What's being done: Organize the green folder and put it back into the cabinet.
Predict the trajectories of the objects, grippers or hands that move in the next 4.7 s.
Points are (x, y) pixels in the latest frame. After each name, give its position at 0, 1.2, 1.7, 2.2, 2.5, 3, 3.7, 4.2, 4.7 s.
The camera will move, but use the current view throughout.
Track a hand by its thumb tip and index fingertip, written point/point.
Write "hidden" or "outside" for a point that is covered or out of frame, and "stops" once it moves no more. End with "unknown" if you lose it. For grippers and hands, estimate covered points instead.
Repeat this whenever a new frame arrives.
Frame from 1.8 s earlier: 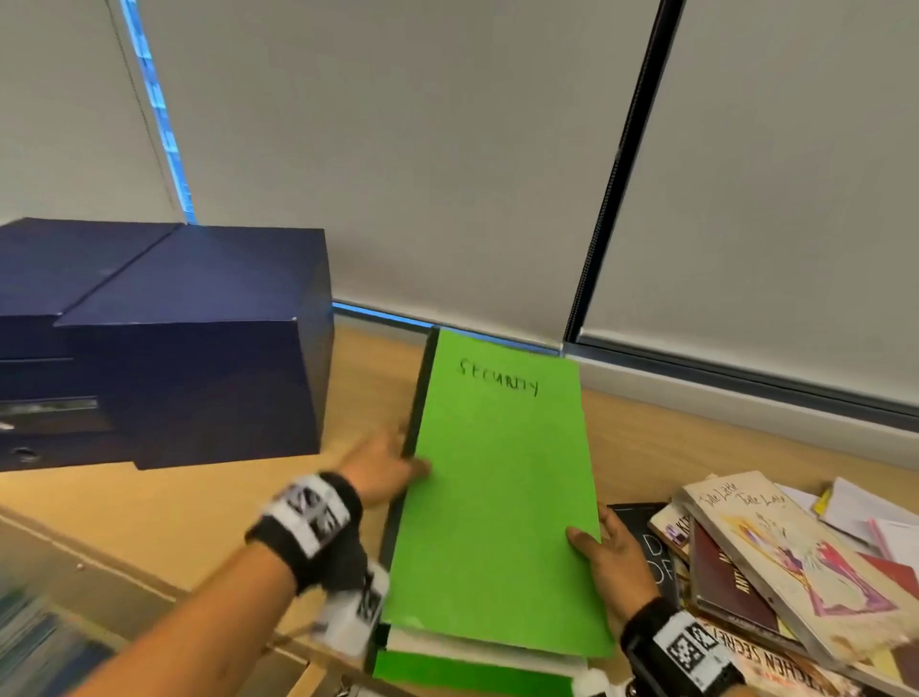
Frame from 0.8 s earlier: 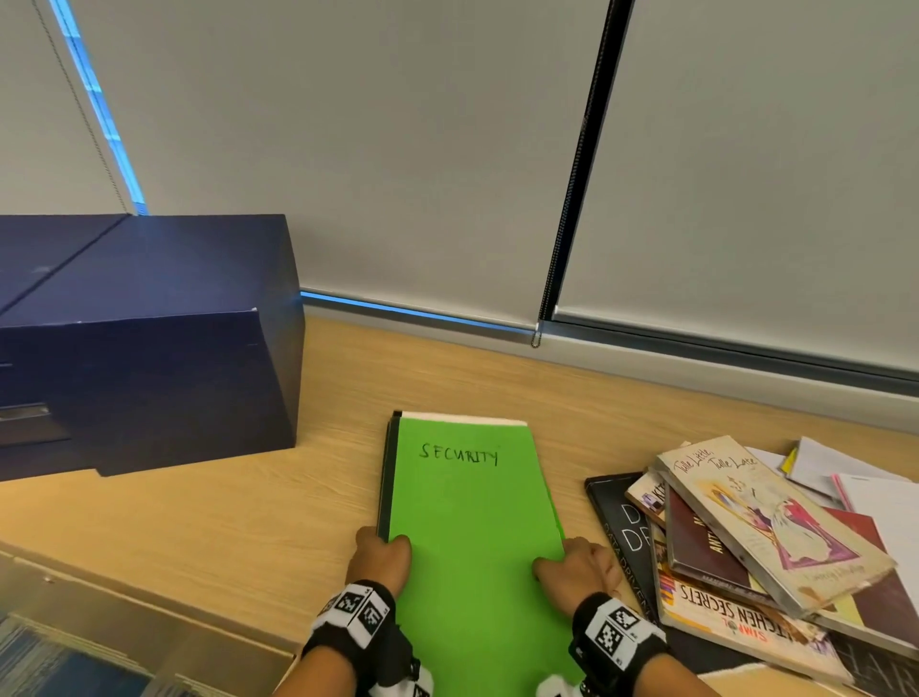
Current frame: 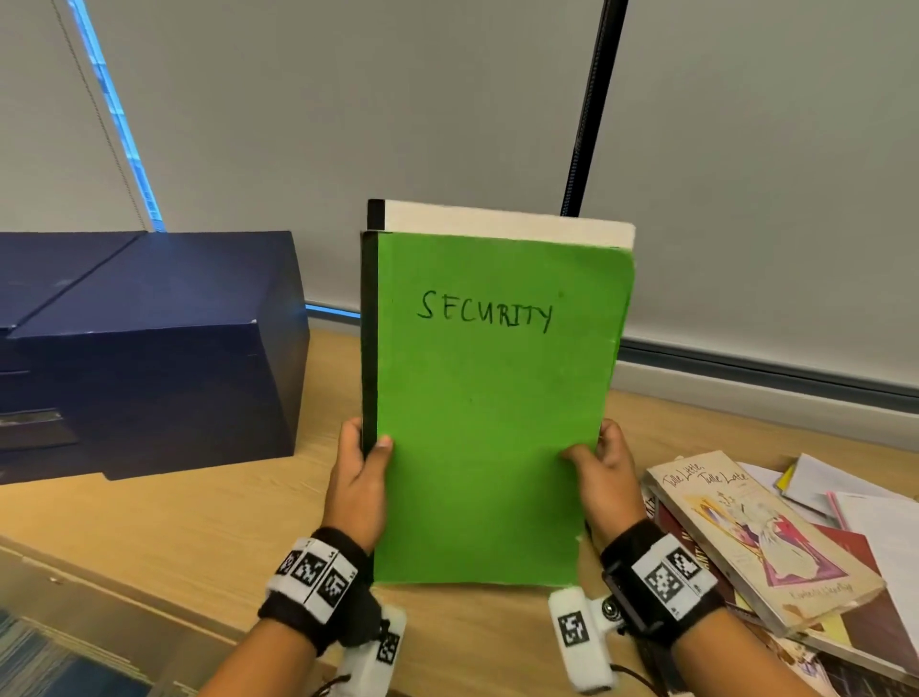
stack of green folders: (491, 402) (484, 444) (559, 482) outside outside outside (444, 652) (437, 648) (446, 660)
left hand: (390, 435)/(391, 422) (391, 487)/(388, 453) (424, 530)/(433, 521) outside outside outside outside/(420, 687) outside/(408, 679) unknown
right hand: (567, 456)/(567, 424) (555, 511)/(546, 486) (647, 566)/(673, 530) outside outside outside (497, 667)/(493, 645) (479, 666)/(492, 650) unknown

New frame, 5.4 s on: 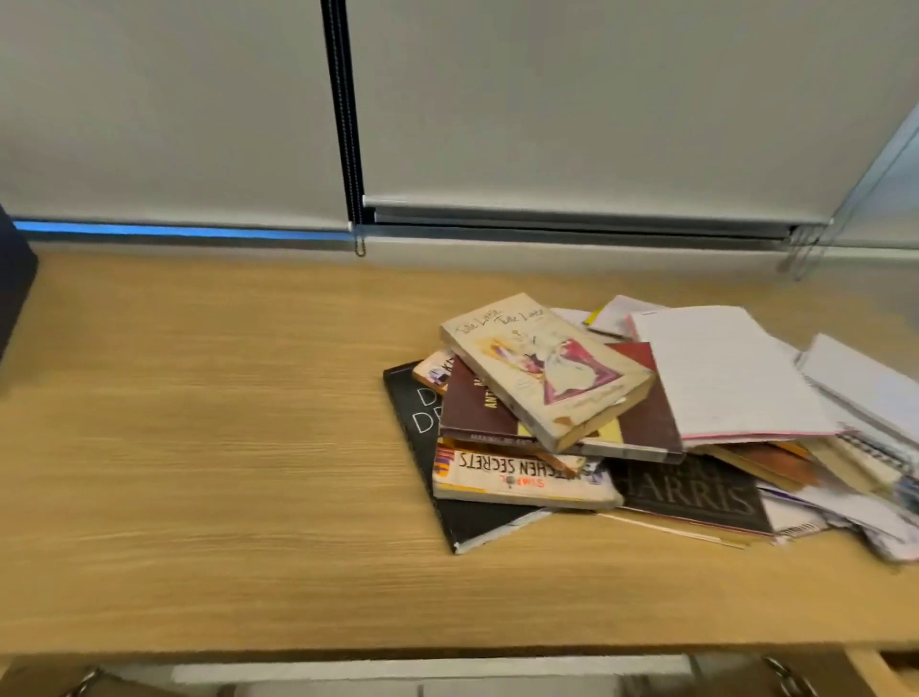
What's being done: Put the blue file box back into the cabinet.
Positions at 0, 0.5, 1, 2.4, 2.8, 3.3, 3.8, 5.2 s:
blue drawer file box with white label: (11, 280) (11, 280) (11, 280) outside outside (15, 306) (53, 334) outside

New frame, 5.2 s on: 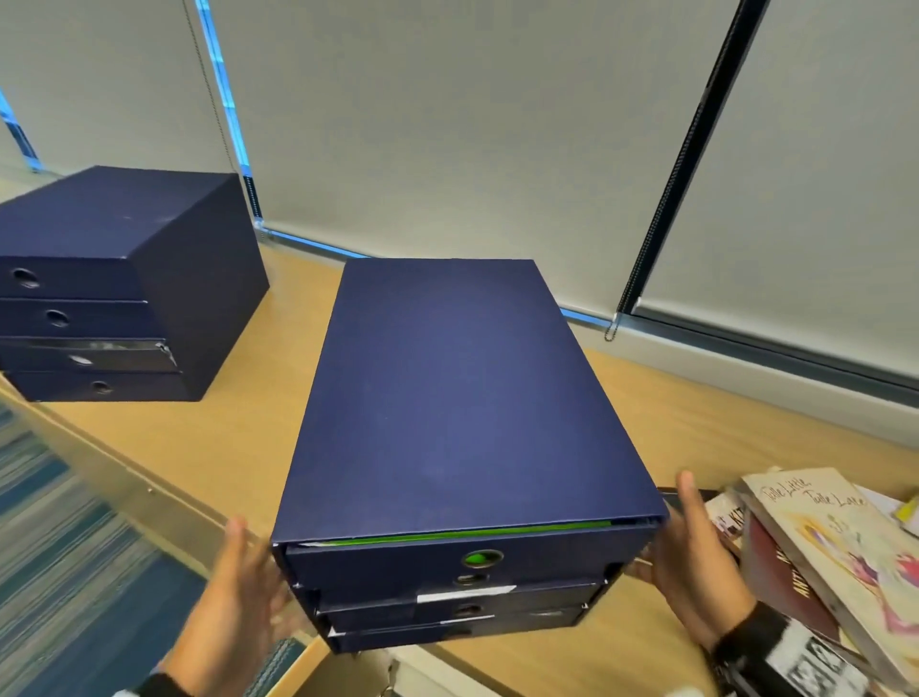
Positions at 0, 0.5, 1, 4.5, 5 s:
blue drawer file box with white label: (459, 453) (459, 473) (606, 598) hidden hidden
left hand: (220, 512)/(296, 493) (342, 597)/(374, 607) outside unknown
right hand: (688, 480)/(607, 464) (583, 474)/(557, 457) (860, 570)/(813, 572) unknown

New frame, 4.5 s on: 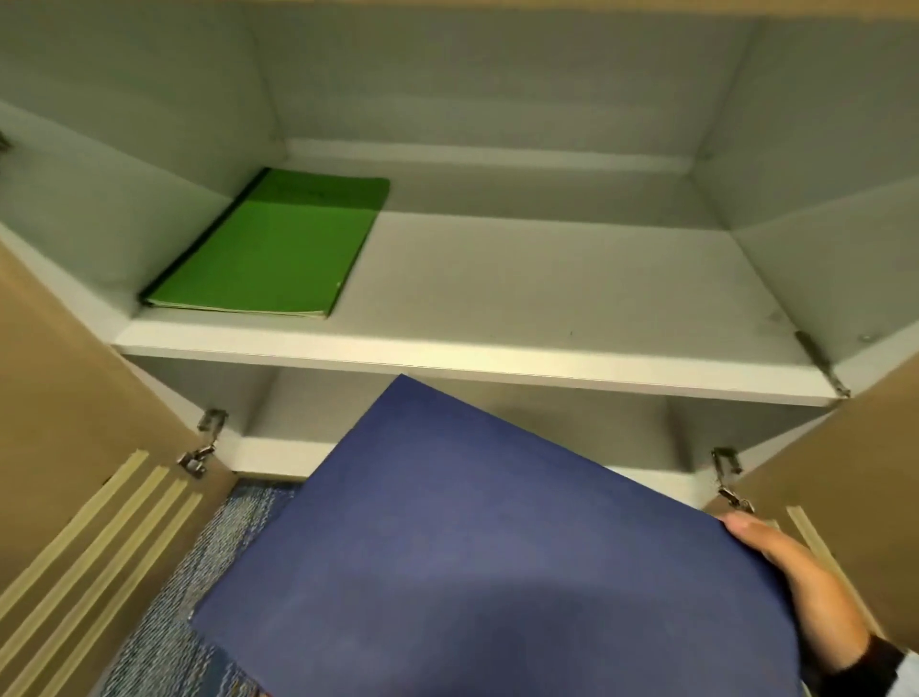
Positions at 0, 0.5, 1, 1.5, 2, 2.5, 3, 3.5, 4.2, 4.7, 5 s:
blue drawer file box with white label: hidden hidden (649, 513) (643, 469) (618, 439) (607, 429) (615, 424) hidden hidden hidden hidden

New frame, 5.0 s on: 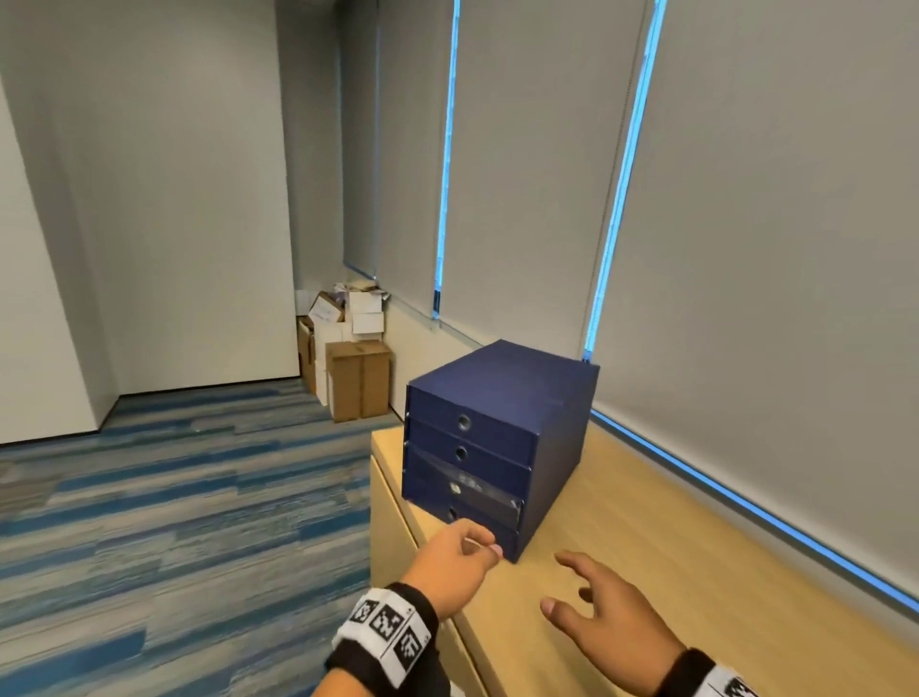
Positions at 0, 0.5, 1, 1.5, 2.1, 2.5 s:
blue drawer file box with taped drawer: (498, 443) (496, 440) (533, 457) (650, 569) outside outside
left hand: (498, 546)/(495, 541) (430, 378)/(402, 377) (476, 422)/(469, 425) (588, 546)/(566, 541) outside outside
right hand: (539, 597)/(551, 549) (515, 433)/(546, 400) (605, 440)/(605, 442) (810, 597)/(793, 594) unknown

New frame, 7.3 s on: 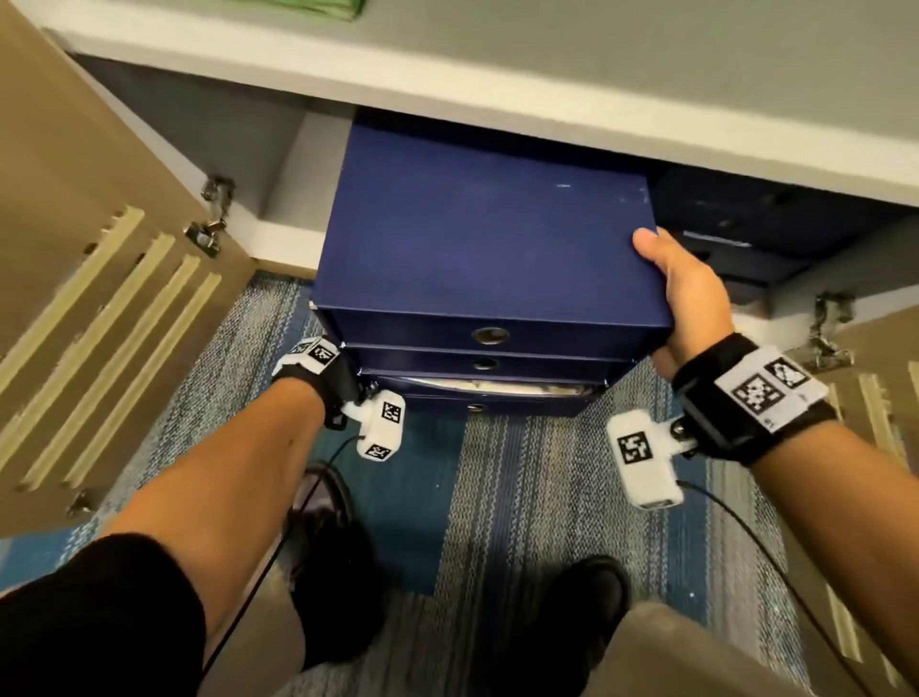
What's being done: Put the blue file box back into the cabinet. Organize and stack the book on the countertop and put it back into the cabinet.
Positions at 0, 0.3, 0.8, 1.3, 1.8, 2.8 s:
blue drawer file box with taped drawer: (488, 273) (495, 264) (495, 249) (516, 207) (525, 183) (529, 186)
right hand: (630, 240)/(613, 223) (646, 286)/(589, 286) (625, 254)/(621, 253) (635, 219)/(641, 221) (652, 171)/(648, 193) unknown

